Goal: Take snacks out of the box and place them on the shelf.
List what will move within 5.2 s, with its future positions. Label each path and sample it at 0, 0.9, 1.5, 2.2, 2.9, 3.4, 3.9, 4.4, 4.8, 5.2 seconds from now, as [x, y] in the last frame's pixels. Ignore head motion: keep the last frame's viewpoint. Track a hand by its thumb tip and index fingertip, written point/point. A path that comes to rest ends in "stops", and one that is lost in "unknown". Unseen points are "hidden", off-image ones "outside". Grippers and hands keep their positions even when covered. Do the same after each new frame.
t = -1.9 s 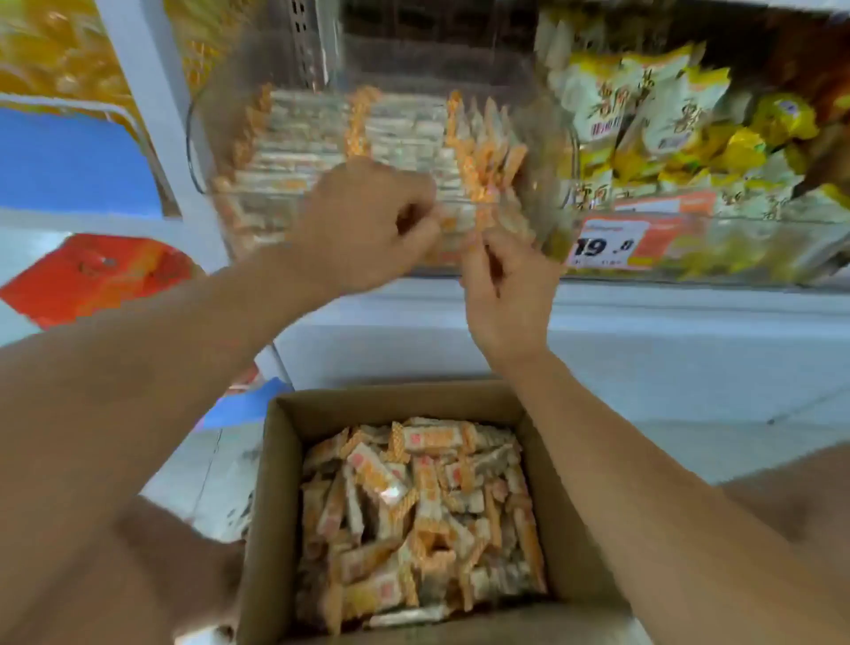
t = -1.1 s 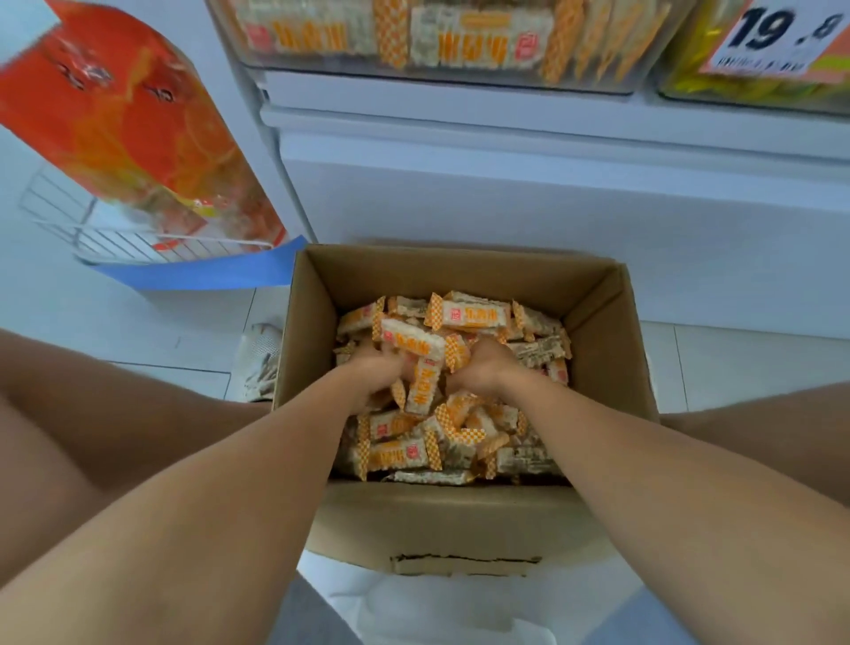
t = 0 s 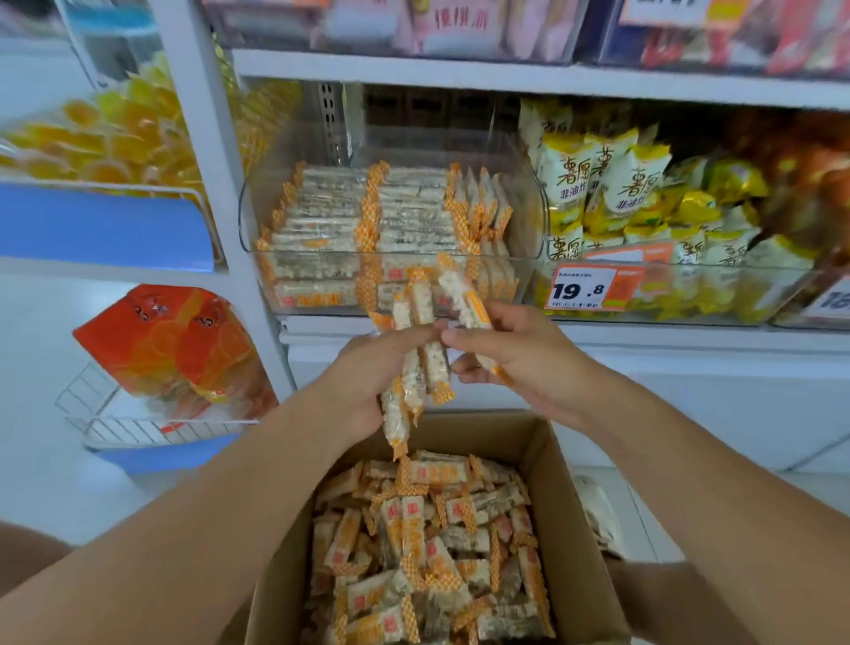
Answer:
bunch of orange-and-white wrapped snack bars: [428, 339] [468, 182] [462, 189] [477, 179] [463, 210] [464, 224] [466, 227] [466, 223] [476, 227] [487, 233]
left hand: [452, 323]/[446, 334] [465, 134]/[483, 149] [468, 142]/[463, 140] [474, 242]/[474, 262] [449, 250]/[447, 222] unknown
right hand: [442, 339]/[440, 330] [444, 201]/[466, 161] [437, 195]/[460, 159] [458, 185]/[488, 120] [458, 210]/[459, 160] [465, 226]/[464, 175] [464, 226]/[474, 189] [450, 230]/[477, 198] [500, 233]/[497, 216] [501, 237]/[504, 213]

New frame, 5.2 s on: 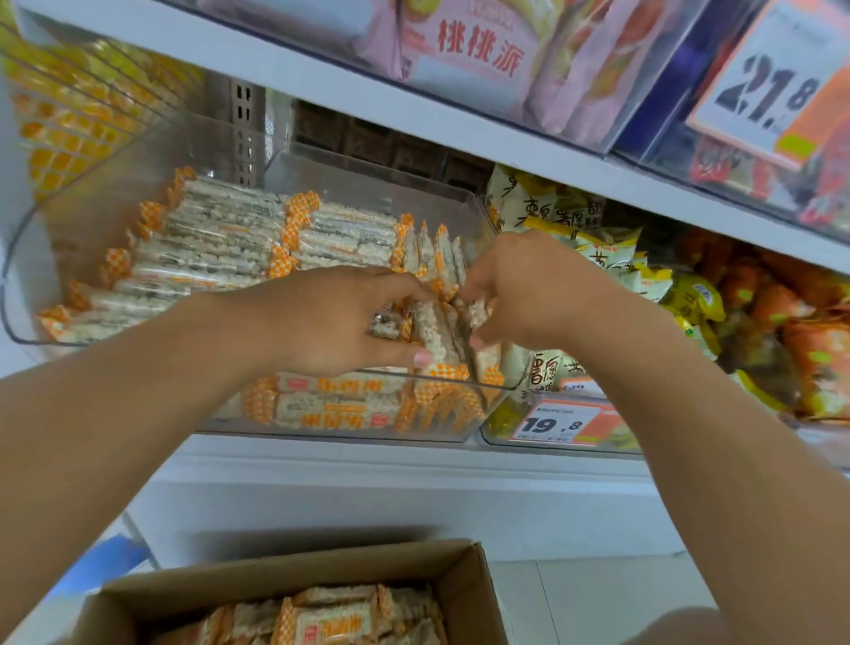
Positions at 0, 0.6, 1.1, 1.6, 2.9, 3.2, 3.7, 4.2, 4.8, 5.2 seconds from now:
bunch of orange-and-white wrapped snack bars: [452, 338] [444, 335] [434, 334] [440, 335] [436, 337] [431, 339] [431, 334] [446, 332] [467, 322] [451, 333]
left hand: [443, 357]/[442, 302] [476, 364]/[447, 311] [441, 370]/[438, 301] [442, 360]/[434, 300] [399, 338]/[425, 309] [398, 337]/[421, 306] [435, 344]/[418, 308] [438, 340]/[436, 317] [445, 351]/[470, 326] [437, 358]/[451, 334]
right hand: [468, 343]/[472, 306] [447, 331]/[444, 308] [450, 355]/[452, 335] [457, 346]/[463, 345] [450, 383]/[440, 338] [439, 384]/[423, 321] [435, 389]/[444, 337] [466, 309]/[422, 264] [460, 343]/[478, 303] [438, 392]/[478, 349]

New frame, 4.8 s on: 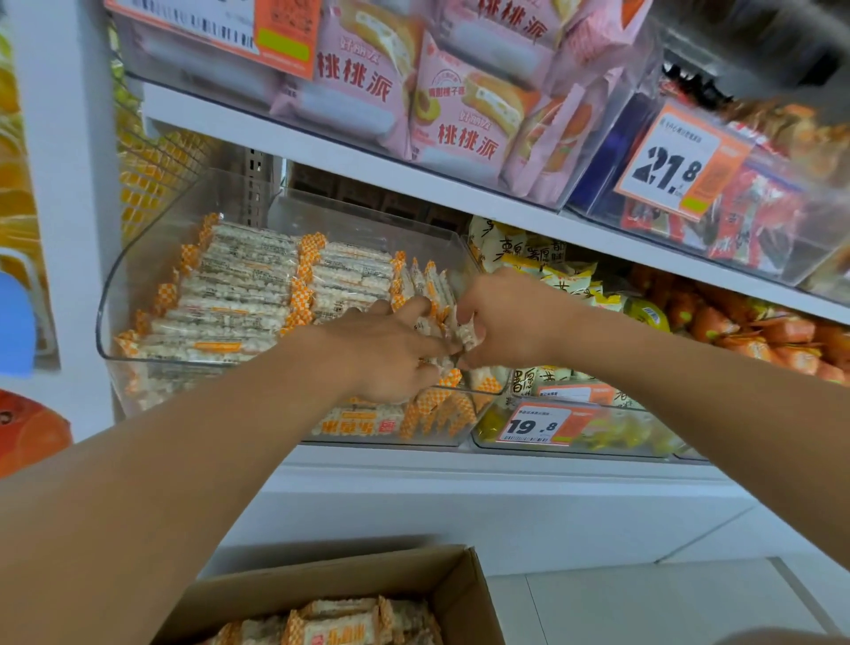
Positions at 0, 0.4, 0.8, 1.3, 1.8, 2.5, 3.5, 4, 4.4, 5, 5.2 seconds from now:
bunch of orange-and-white wrapped snack bars: [460, 340] [447, 349] [440, 356] [450, 345] [452, 351] [446, 351] [471, 352] [465, 363] [460, 361] [459, 361] [454, 345]
left hand: [442, 364]/[461, 344] [437, 369]/[446, 351] [444, 360]/[440, 348] [440, 367]/[427, 328] [440, 365]/[420, 338] [451, 370]/[437, 326] [471, 374]/[473, 339] [461, 373]/[455, 356] [455, 377]/[454, 354] [434, 357]/[438, 351] [432, 358]/[439, 330]
right hand: [454, 357]/[468, 325] [437, 398]/[469, 361] [447, 376]/[466, 376] [467, 370]/[465, 347] [462, 322]/[468, 313] [448, 348]/[459, 338] [461, 311]/[456, 304] [462, 327]/[464, 335] [432, 331]/[447, 338] [459, 320]/[460, 323] [455, 333]/[462, 321]

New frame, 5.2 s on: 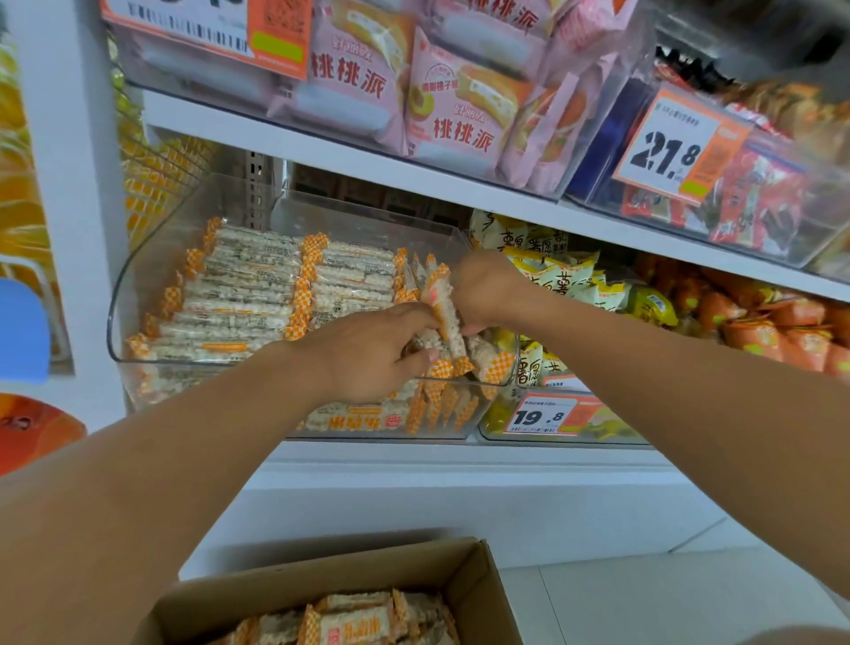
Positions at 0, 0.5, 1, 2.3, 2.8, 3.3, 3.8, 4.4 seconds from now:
left hand: [436, 352]/[442, 325] [461, 359]/[435, 327] [450, 364]/[434, 328] outside outside/[258, 630] outside outside outside/[318, 643]
right hand: [459, 326]/[466, 315] [449, 312]/[457, 317] [439, 316]/[446, 311] outside/[400, 579] outside/[328, 612] outside outside outside

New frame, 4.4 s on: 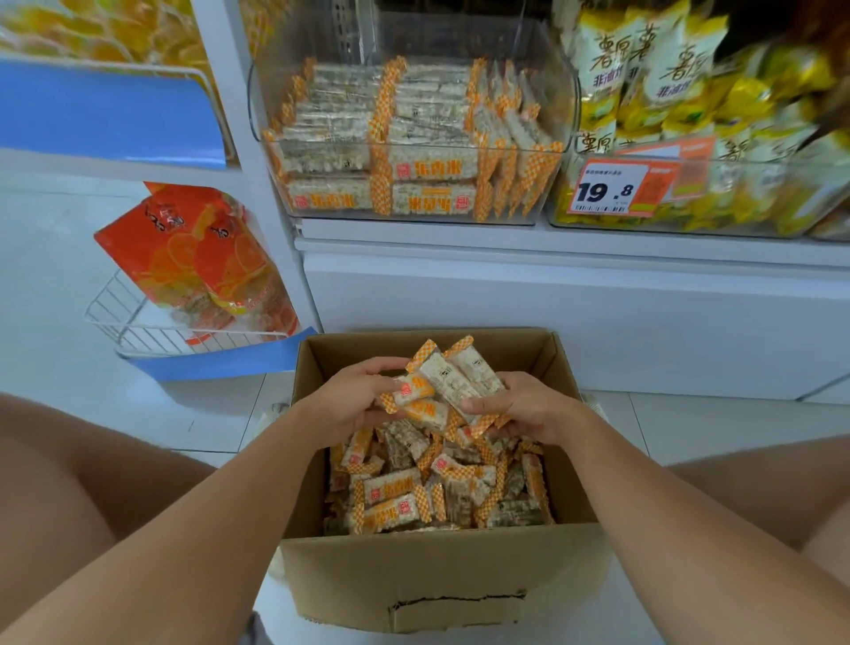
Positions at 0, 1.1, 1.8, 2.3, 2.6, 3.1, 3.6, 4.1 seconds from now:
bunch of orange-and-white wrapped snack bars: [441, 388] [432, 361] [431, 384] [429, 365] [439, 321] [428, 127] [362, 30] [334, 53]
left hand: [406, 386]/[415, 364] [408, 342]/[406, 357] [425, 356]/[425, 365] [446, 368]/[428, 352] [439, 333]/[419, 311] [424, 136]/[405, 112] [348, 129]/[348, 97] [347, 92]/[349, 94]
right hand: [457, 414]/[463, 394] [438, 356]/[443, 340] [445, 418]/[435, 348] [427, 396]/[442, 374] [454, 332]/[452, 288] [433, 173]/[426, 127] [369, 52]/[377, 6] [341, 76]/[351, 25]

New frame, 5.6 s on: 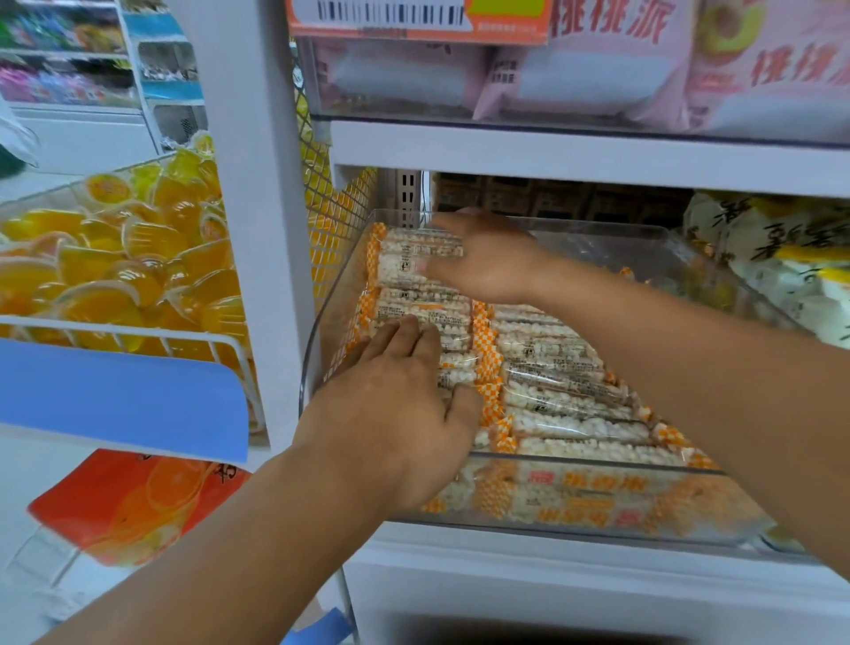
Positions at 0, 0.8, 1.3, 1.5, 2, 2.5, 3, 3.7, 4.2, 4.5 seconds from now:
bunch of orange-and-white wrapped snack bars: hidden hidden outside outside outside outside outside [691, 603] [689, 483] [632, 432]
left hand: [472, 365]/[441, 302] outside outside outside outside outside outside outside/[616, 442] [679, 410]/[663, 406] [740, 343]/[585, 345]
right hand: [410, 259]/[431, 208] outside outside outside outside outside outside [766, 547]/[644, 518] [802, 503]/[626, 350] [660, 472]/[575, 349]

